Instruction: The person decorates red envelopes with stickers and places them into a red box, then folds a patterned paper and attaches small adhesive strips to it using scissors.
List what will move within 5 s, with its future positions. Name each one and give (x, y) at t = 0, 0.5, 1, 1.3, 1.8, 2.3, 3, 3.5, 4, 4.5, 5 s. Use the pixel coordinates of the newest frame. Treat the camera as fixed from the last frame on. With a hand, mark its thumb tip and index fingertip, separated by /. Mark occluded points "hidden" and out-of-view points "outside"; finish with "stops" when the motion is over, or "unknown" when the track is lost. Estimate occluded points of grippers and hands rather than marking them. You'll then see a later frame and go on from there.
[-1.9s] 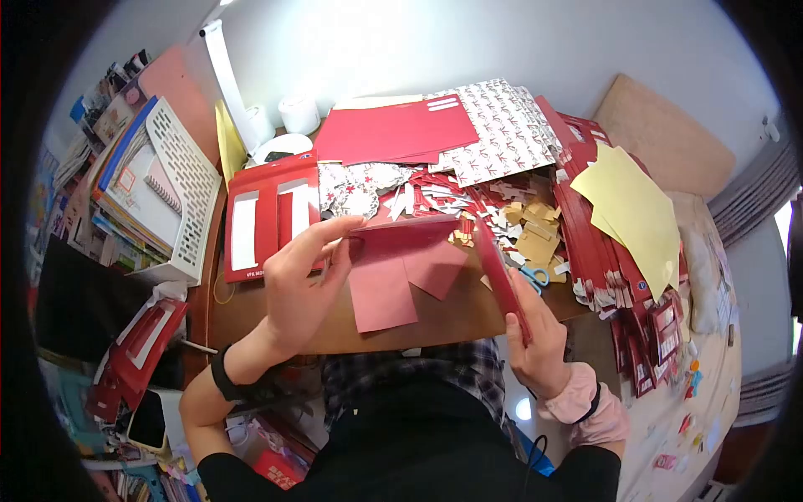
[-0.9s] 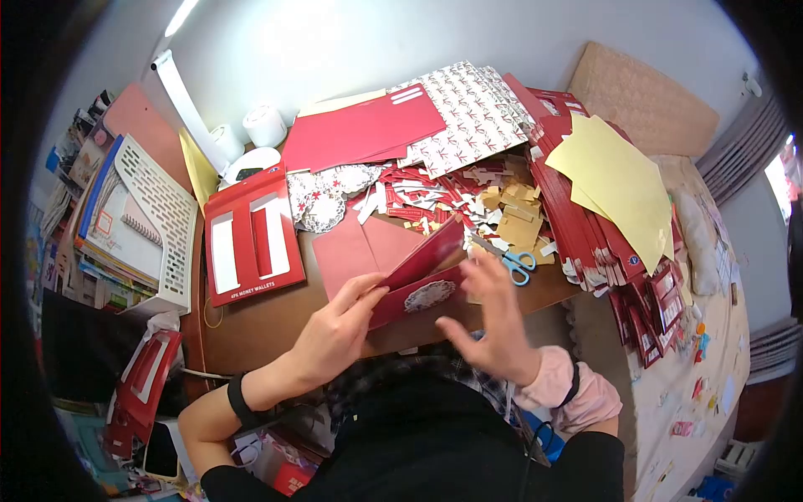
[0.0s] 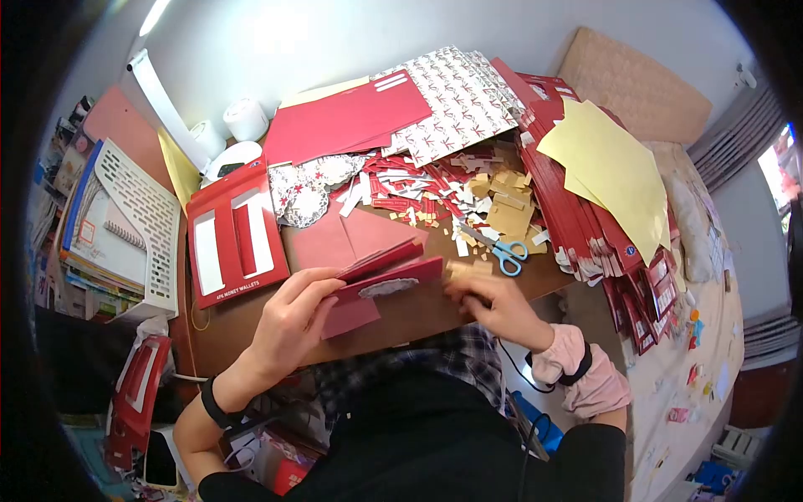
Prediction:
red money wallet card with floral sticker: (383, 289) (399, 311) (393, 305) (395, 308) (316, 218) (303, 224) (299, 221) (372, 327) (377, 380) (382, 394) (380, 393)
red money wallet card with floral sticker: (380, 261) (397, 293) (383, 285) (363, 278) (298, 185) (289, 195) (285, 186) (361, 303) hidden hidden hidden
plain red envelope: (326, 251) (326, 251) (326, 251) (326, 251) (326, 251) (330, 304) (358, 262) (374, 255) (334, 347) (345, 365) (340, 369)
plain red envelope: (380, 232) (380, 232) (380, 232) (380, 232) (380, 232) (376, 273) (335, 287) (335, 287) (335, 287) (353, 271) (350, 255)
left hand: (328, 298)/(334, 284) (346, 324)/(354, 309) (327, 322)/(337, 303) (313, 319)/(327, 298) (247, 257)/(246, 236) (247, 261)/(244, 242) (243, 258)/(240, 237) (289, 315)/(297, 307) (297, 369)/(318, 358) (305, 383)/(332, 367) (307, 382)/(331, 367)
right hand: (467, 301)/(452, 291) (453, 289)/(443, 281) (449, 276)/(448, 264) (459, 282)/(452, 272) (429, 298)/(419, 268) (410, 356)/(385, 325) (442, 267)/(446, 242) (462, 260)/(460, 242) (429, 337)/(402, 307) (426, 314)/(417, 287) (446, 275)/(432, 253)

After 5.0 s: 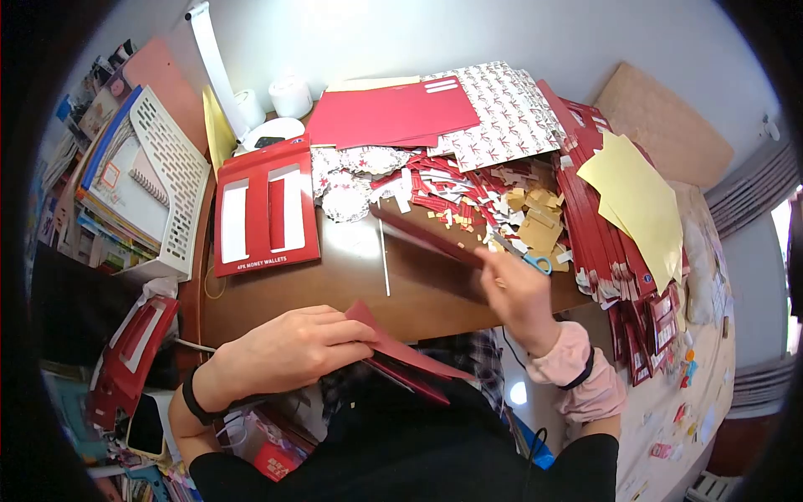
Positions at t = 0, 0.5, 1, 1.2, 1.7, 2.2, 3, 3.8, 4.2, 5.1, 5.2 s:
red money wallet card with floral sticker: (409, 383) (415, 360) (413, 335) (423, 343) (424, 349) (407, 335) (419, 333) (423, 321) (417, 327) (408, 304) (410, 304)
red money wallet card with floral sticker: hidden hidden (413, 311) (426, 324) (426, 329) (412, 311) (418, 312) (422, 300) (418, 308) (410, 285) (411, 284)
plain red envelope: (404, 348) (408, 323) (426, 298) (407, 299) (388, 297) (459, 301) (473, 273) (478, 286) (461, 287) (464, 285) (453, 274)
plain red envelope: (429, 238) (436, 273) (554, 254) (534, 288) (485, 275) (514, 268) (513, 247) (519, 254) (492, 265) (463, 270) (462, 264)
left hand: (335, 364)/(363, 352) (342, 349)/(366, 334) (350, 323)/(363, 308) (356, 325)/(369, 313) (355, 327)/(371, 319) (347, 314)/(356, 303) (351, 312)/(361, 301) (343, 302)/(354, 291) (343, 309)/(355, 301) (342, 294)/(357, 285) (343, 293)/(358, 285)
right hand: (481, 278)/(472, 255) (497, 293)/(485, 271) (490, 288)/(482, 272) (460, 303)/(447, 289) (450, 326)/(432, 312) (493, 284)/(487, 255) (512, 277)/(513, 262) (519, 292)/(520, 284) (501, 296)/(509, 281) (485, 304)/(488, 277) (486, 305)/(476, 290)

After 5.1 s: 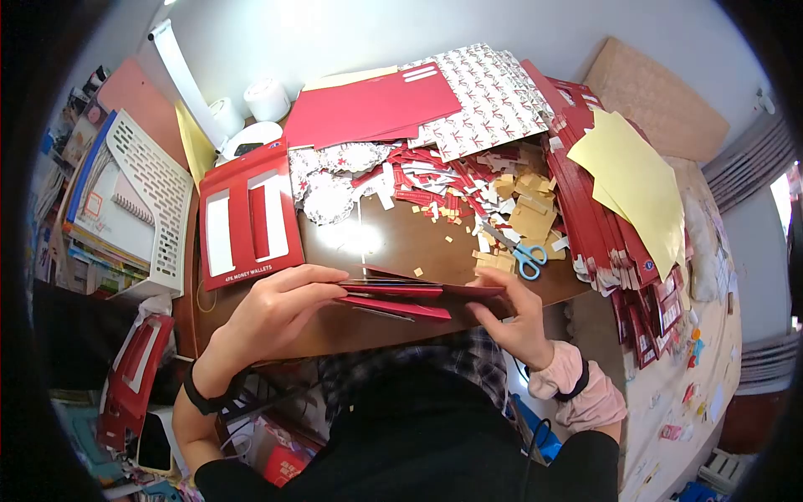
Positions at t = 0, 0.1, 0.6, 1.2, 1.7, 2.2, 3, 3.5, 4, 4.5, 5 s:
red money wallet card with floral sticker: (391, 309) (393, 309) (401, 316) (396, 317) (405, 317) (411, 306) (446, 269) (462, 265) (523, 257) (521, 266) (514, 274)
red money wallet card with floral sticker: (391, 289) (393, 287) (399, 290) (395, 294) (405, 305) (410, 294) hidden hidden hidden hidden hidden
plain red envelope: (445, 289) (432, 277) (510, 295) (424, 303) (407, 312) (411, 300) hidden hidden hidden hidden hidden
plain red envelope: (433, 280) (432, 273) (509, 292) (424, 300) (407, 309) (410, 297) hidden hidden hidden hidden hidden
red money wallet box with windows: (248, 218) (248, 218) (248, 218) (248, 218) (248, 218) (248, 218) (243, 220) (250, 218) (358, 270) (376, 290) (373, 291)
left hand: (323, 303)/(336, 293) (323, 302)/(337, 293) (340, 319)/(354, 301) (340, 314)/(348, 292) (349, 325)/(362, 283) (345, 316)/(354, 278) (258, 237)/(235, 208) (246, 236)/(229, 221) (321, 309)/(329, 274) (334, 327)/(347, 297) (337, 331)/(354, 300)
right hand: (476, 301)/(476, 273) (477, 302)/(465, 287) (564, 284)/(562, 281) (469, 309)/(462, 291) (436, 327)/(446, 276) (438, 322)/(456, 270) (479, 290)/(490, 265) (497, 290)/(509, 263) (554, 288)/(568, 258) (541, 298)/(552, 266) (529, 306)/(540, 269)

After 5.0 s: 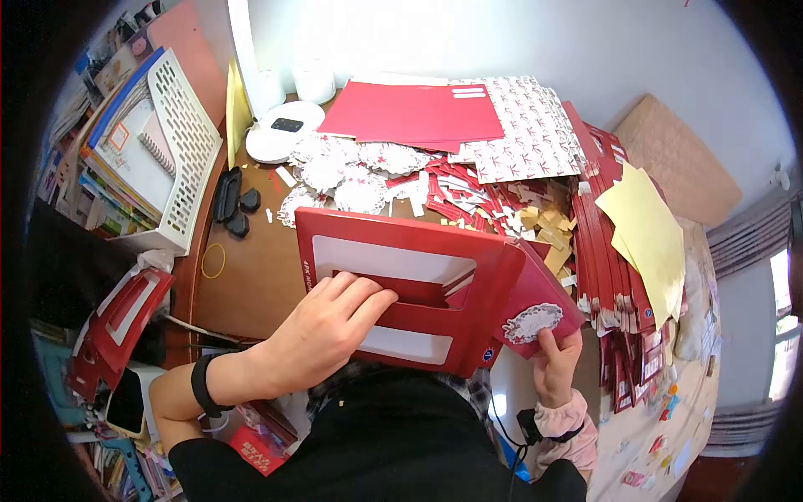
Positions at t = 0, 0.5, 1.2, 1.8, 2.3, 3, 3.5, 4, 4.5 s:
red money wallet card with floral sticker: (527, 301) (532, 314) (499, 286) (463, 270) (449, 265) (443, 274) (440, 278) (445, 289) (450, 301)
red money wallet box with windows: (401, 292) (407, 293) (431, 277) (439, 279) (437, 280) (438, 288) (437, 287) (443, 295) (446, 300)
left hand: (358, 325)/(384, 298) (360, 329)/(388, 303) (373, 299)/(396, 257) (353, 232)/(364, 203) (356, 241)/(355, 202) (372, 263)/(361, 210) (368, 260)/(357, 212) (373, 274)/(360, 214) (373, 279)/(356, 216)
right hand: (537, 332)/(551, 300) (539, 328)/(553, 301) (525, 310)/(539, 284) (517, 297)/(527, 274) (514, 297)/(510, 269) (512, 308)/(499, 286) (508, 319)/(491, 281) (534, 349)/(484, 273) (522, 357)/(484, 274)

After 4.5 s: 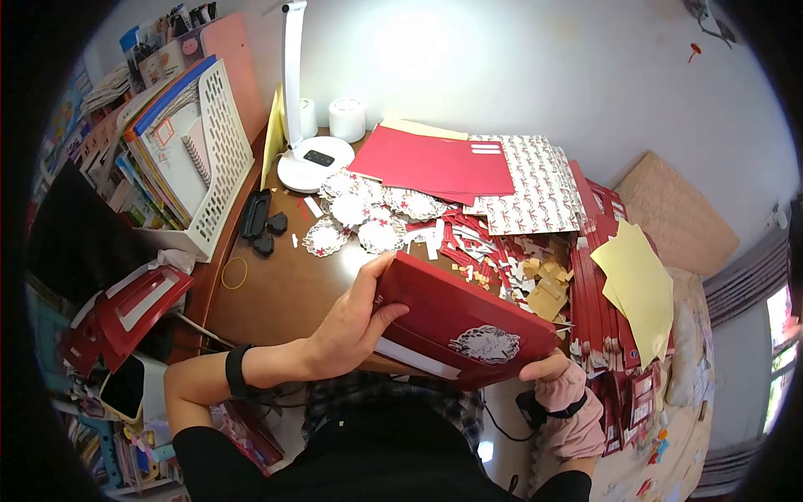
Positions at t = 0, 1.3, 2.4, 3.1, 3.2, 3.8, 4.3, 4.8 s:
red money wallet card with floral sticker: (460, 333) (457, 340) (453, 306) (440, 243) (447, 250) (428, 310) (429, 308) (425, 317)
red money wallet box with windows: (460, 329) (460, 332) (456, 310) (453, 266) (460, 270) (483, 300) (480, 291) (482, 298)
left hand: (398, 308)/(391, 253) (399, 323)/(393, 272) (397, 301)/(384, 259) (381, 250)/(367, 213) (387, 255)/(371, 214) (413, 305)/(417, 255) (414, 298)/(414, 248) (403, 290)/(419, 260)
right hand: (518, 386)/(489, 314) (521, 373)/(514, 341) (490, 315)/(501, 298) (507, 346)/(525, 310) (510, 347)/(521, 319) (538, 345)/(554, 324) (530, 333)/(545, 304) (526, 337)/(534, 317)

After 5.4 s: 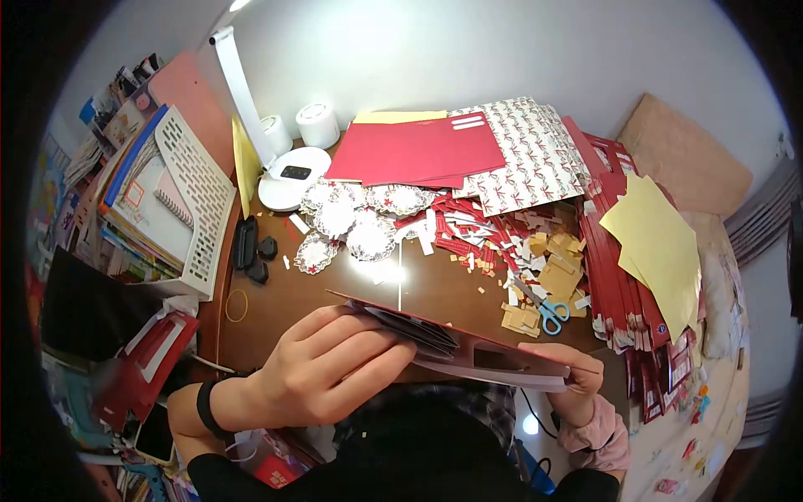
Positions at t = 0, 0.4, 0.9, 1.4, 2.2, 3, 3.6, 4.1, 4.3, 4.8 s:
red money wallet card with floral sticker: hidden hidden hidden hidden hidden hidden hidden (382, 296) (310, 245) (268, 236)
red money wallet box with windows: (464, 345) (468, 342) (465, 342) (462, 355) (468, 340) (472, 326) (479, 312) (439, 270) (354, 225) (297, 226)
left hand: (375, 365)/(399, 346) (387, 362)/(403, 333) (385, 356)/(413, 326) (386, 370)/(408, 348) (375, 352)/(397, 329) (369, 333)/(370, 313) (363, 310)/(356, 278) (352, 271)/(362, 248) (282, 212)/(291, 204) (246, 209)/(243, 206)

